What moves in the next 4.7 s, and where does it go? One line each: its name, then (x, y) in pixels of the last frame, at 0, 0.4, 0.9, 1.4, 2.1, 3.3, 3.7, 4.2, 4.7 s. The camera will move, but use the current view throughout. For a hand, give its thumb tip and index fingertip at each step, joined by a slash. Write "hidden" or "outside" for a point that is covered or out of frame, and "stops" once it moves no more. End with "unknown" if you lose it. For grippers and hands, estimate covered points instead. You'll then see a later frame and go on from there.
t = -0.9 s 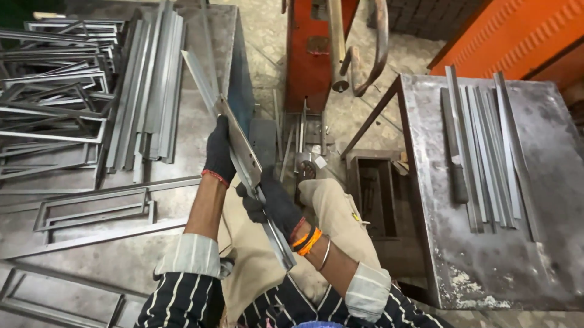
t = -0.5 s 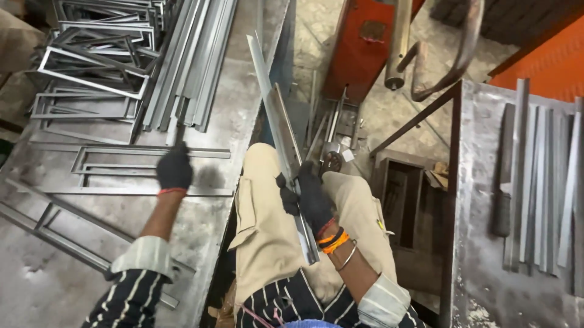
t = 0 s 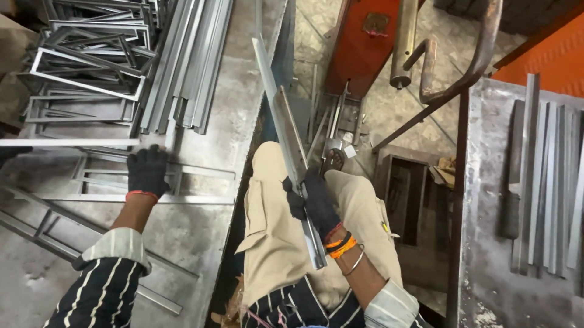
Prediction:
flat metal plate with rod handle: (293, 135) (299, 134) (303, 125) (319, 140) (353, 126) (412, 169) hidden hidden hidden
long grey metal angle strip: (289, 153) (291, 153) (293, 147) (309, 141) (340, 143) (416, 170) (430, 118) (448, 82) (424, 138)
rectangular metal frame with long rail: (132, 171) (138, 178) (190, 108) (275, 130) (328, 154) (456, 178) (464, 112) (460, 68) (459, 143)
left hand: (167, 185)/(163, 150) (174, 177)/(179, 161) (197, 54)/(185, 18) (269, 54)/(261, 20) (307, 67)/(310, 60) (385, 153)/(385, 115) (388, 119)/(391, 119) (401, 78)/(400, 80) (380, 142)/(382, 140)
right hand: (314, 165)/(288, 188) (322, 164)/(293, 188) (320, 165)/(291, 185) (330, 177)/(307, 192) (352, 192)/(338, 193) (415, 232)/(393, 232) (437, 157)/(415, 150) (453, 110)/(428, 123) (427, 187)/(412, 176)

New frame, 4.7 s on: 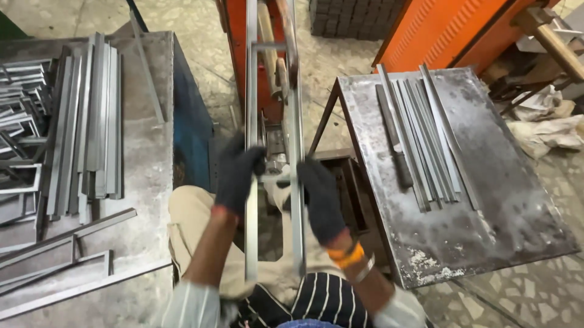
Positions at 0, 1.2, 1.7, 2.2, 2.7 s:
flat metal plate with rod handle: hidden (184, 251) (174, 188) (238, 186) (235, 194)
long grey metal angle strip: (295, 132) (130, 238) outside outside outside
rectangular metal frame with long rail: (260, 123) (56, 266) outside outside outside
long grey metal angle strip: hidden hidden hidden (108, 120) (153, 166)
left hand: (261, 147)/(263, 145) (98, 255)/(92, 259) (58, 294)/(41, 301) (120, 182)/(122, 185) (172, 200)/(176, 198)
right hand: (305, 168)/(295, 164) (211, 257)/(211, 253) (192, 211)/(181, 197) (245, 203)/(242, 190) (247, 212)/(239, 201)

